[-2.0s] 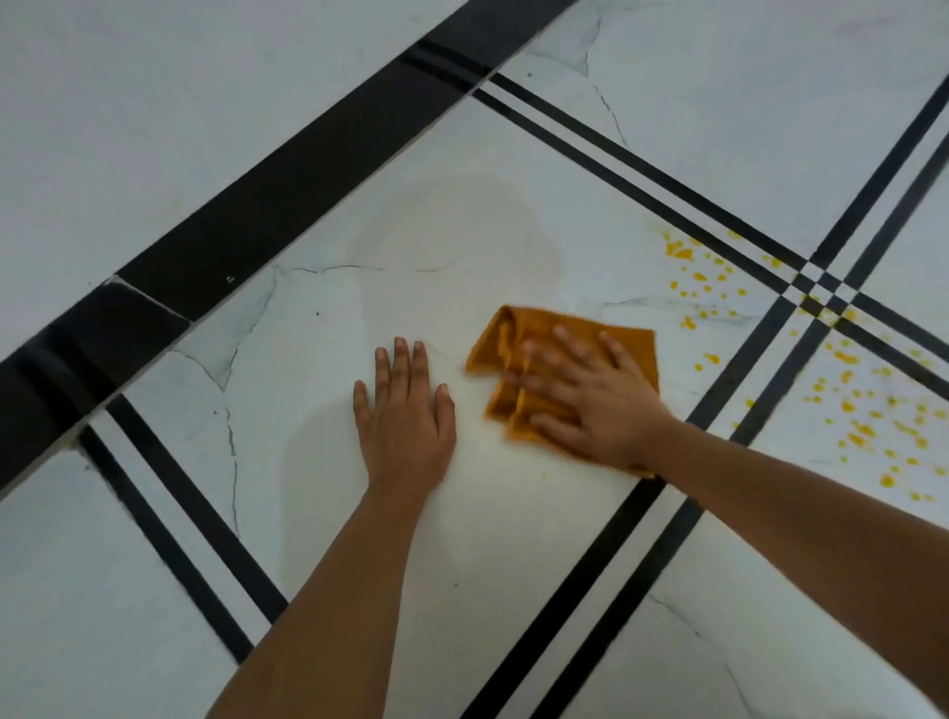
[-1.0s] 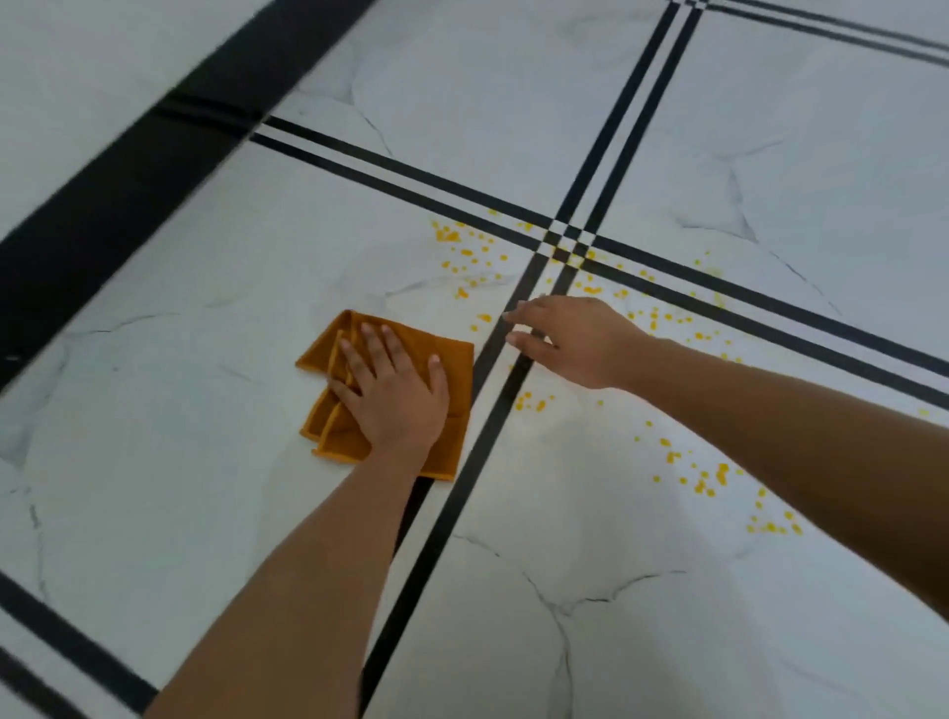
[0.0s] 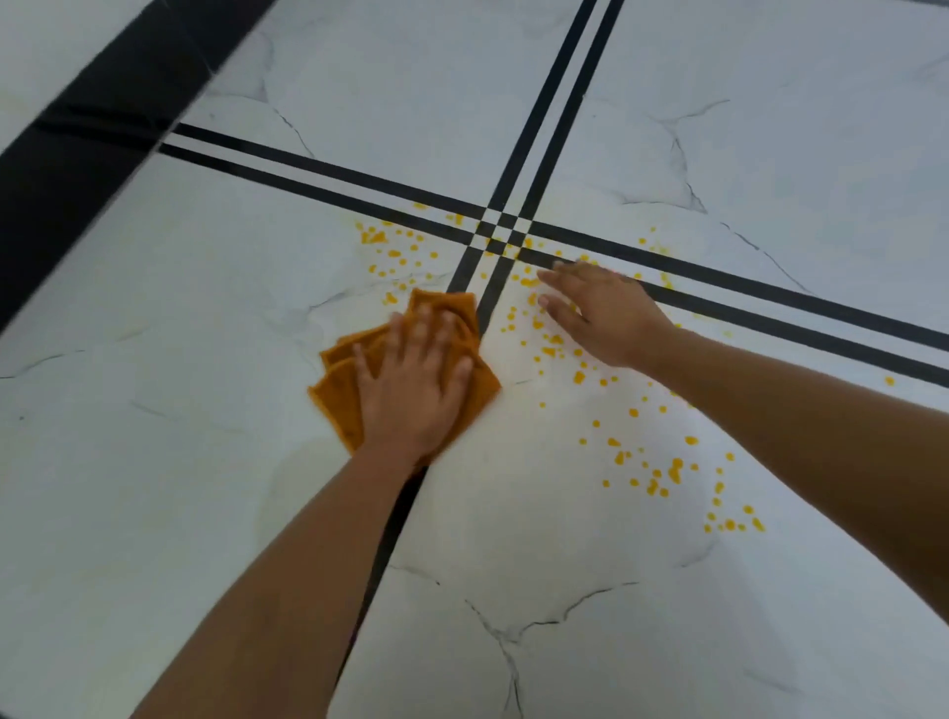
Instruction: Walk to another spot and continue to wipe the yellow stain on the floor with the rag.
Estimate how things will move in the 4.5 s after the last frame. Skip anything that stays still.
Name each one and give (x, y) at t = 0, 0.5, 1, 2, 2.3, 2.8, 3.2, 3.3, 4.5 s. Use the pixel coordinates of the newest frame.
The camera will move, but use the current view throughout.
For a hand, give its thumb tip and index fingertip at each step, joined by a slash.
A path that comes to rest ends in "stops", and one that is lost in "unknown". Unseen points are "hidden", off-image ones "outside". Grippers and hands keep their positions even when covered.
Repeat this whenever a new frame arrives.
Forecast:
orange rag: (408, 378) (407, 285) (388, 228) (569, 281) (633, 297) (640, 241) (664, 293) (687, 353) (540, 355)
left hand: (463, 353)/(440, 306) (467, 261)/(434, 219) (444, 212)/(420, 174) (642, 292)/(642, 238) (710, 315)/(705, 260) (705, 241)/(695, 200) (738, 309)/(736, 260) (773, 396)/(788, 342) (471, 324)/(454, 293)
right hand: (544, 297)/(538, 268) (501, 192)/(495, 161) (506, 187)/(501, 154) (729, 248)/(726, 225) (779, 250)/(763, 221) (802, 256)/(789, 230) (857, 370)/(840, 340) (866, 400)/(854, 370) (528, 350)/(553, 299)

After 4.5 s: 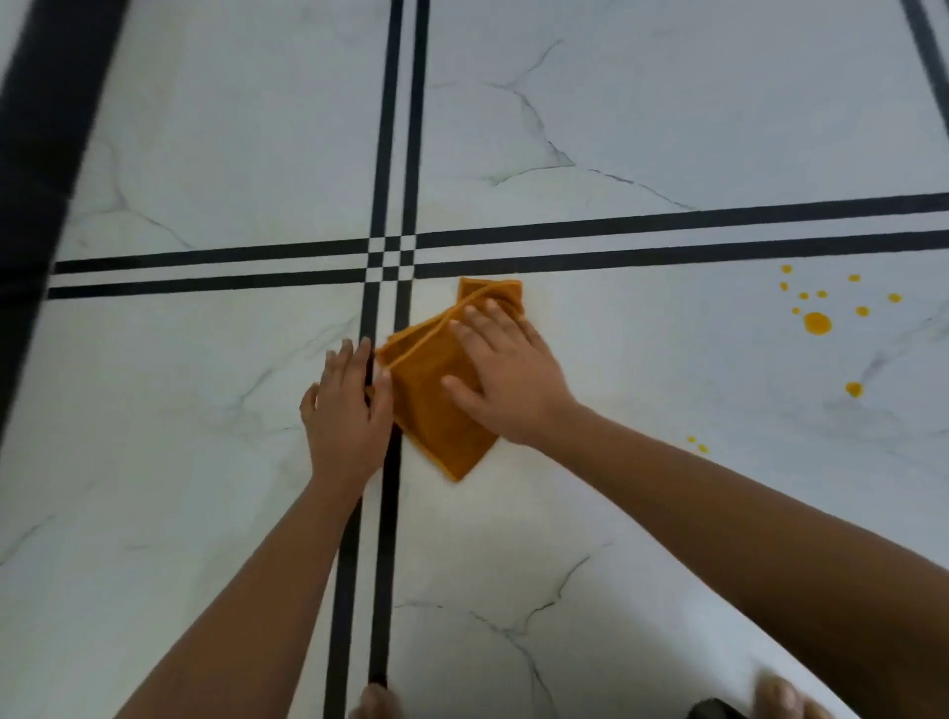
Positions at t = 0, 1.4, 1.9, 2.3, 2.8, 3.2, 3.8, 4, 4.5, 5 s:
orange rag: (452, 371) (893, 362) (892, 301) (814, 298) (825, 335) (782, 321) (561, 318) (500, 336) (482, 292) (226, 174)
left hand: (381, 365)/(361, 337) (690, 357)/(669, 300) (691, 360)/(666, 300) (692, 358)/(665, 299) (693, 357)/(670, 298) (639, 373)/(610, 318) (446, 414)/(403, 371) (394, 427)/(350, 387) (368, 416)/(329, 394) (143, 280)/(135, 247)
right hand: (440, 371)/(449, 311) (823, 344)/(845, 293) (832, 267)/(870, 232) (750, 287)/(799, 236) (777, 341)/(776, 280) (720, 317)/(746, 262) (510, 337)/(510, 289) (467, 373)/(440, 335) (449, 298)/(461, 294) (230, 69)/(247, 128)

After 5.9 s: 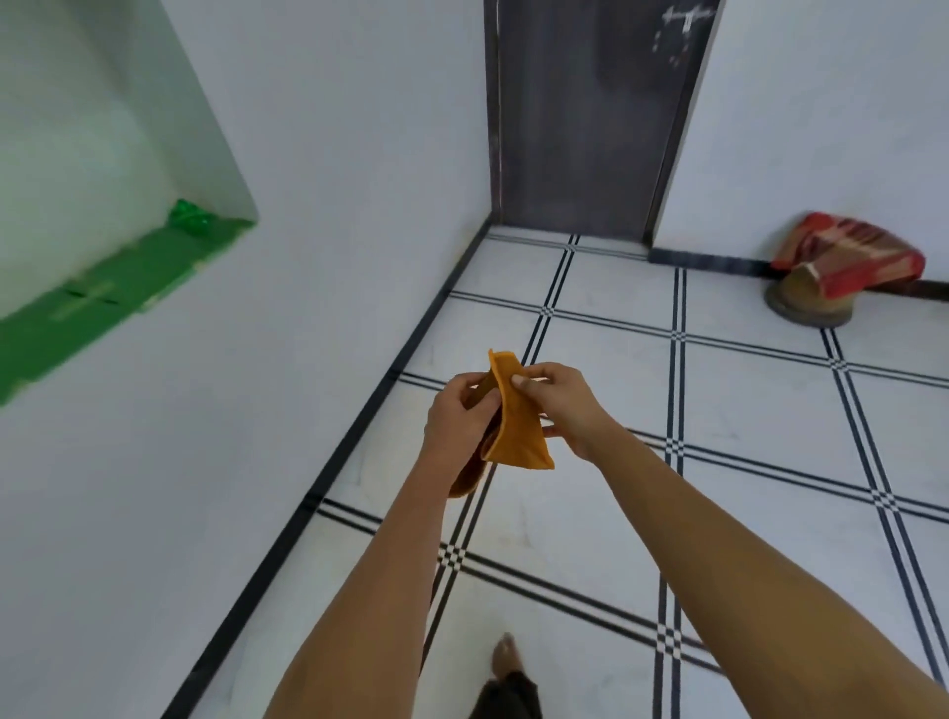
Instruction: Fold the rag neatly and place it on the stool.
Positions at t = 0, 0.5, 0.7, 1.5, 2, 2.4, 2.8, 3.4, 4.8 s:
orange rag: (504, 422) (546, 297) (559, 284) (623, 323) (582, 356) (574, 353) (579, 379) (599, 377) (571, 352)
left hand: (502, 381)/(491, 377) (541, 244)/(526, 242) (554, 232)/(539, 235) (599, 291)/(572, 294) (532, 391)/(540, 399) (550, 409)/(539, 420) (518, 368)/(518, 395) (540, 348)/(530, 343) (533, 348)/(513, 353)
right hand: (511, 372)/(515, 372) (547, 247)/(540, 229) (559, 235)/(555, 229) (570, 264)/(566, 260) (552, 264)/(538, 272) (523, 213)/(505, 219) (533, 273)/(534, 282) (569, 330)/(562, 335) (578, 301)/(539, 312)

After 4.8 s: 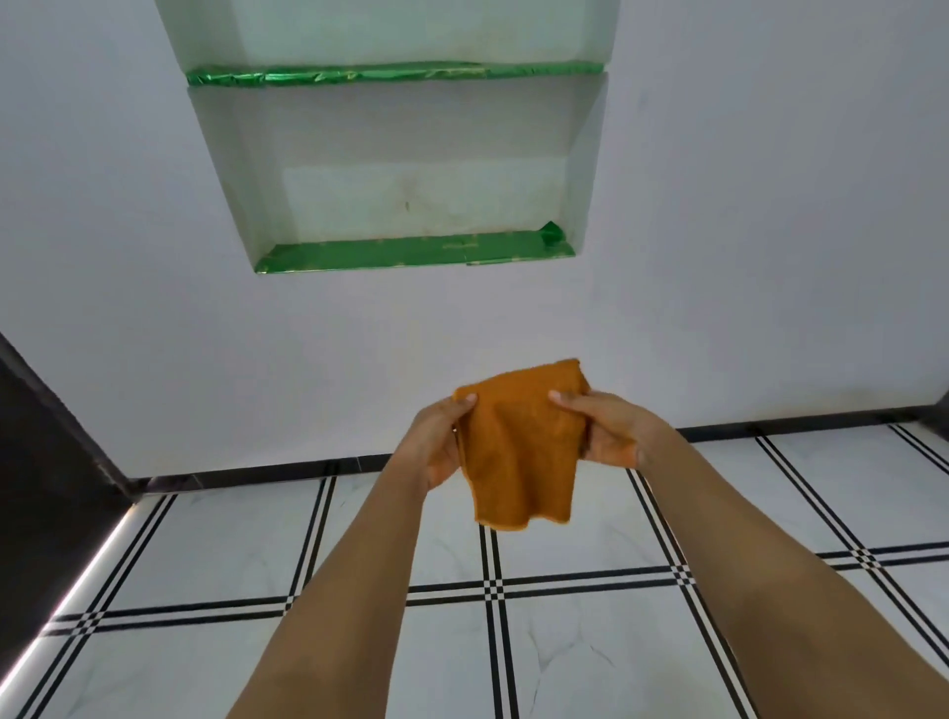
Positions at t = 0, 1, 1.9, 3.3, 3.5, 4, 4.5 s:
orange rag: (522, 442) (492, 362) (489, 358) (784, 556) outside outside hidden
left hand: (480, 400)/(487, 401) (458, 322)/(437, 311) (446, 347)/(443, 340) (728, 497)/(716, 502) (942, 576)/(920, 580) outside outside
right hand: (544, 405)/(543, 401) (515, 341)/(533, 297) (510, 349)/(522, 341) (792, 528)/(807, 528) outside outside unknown

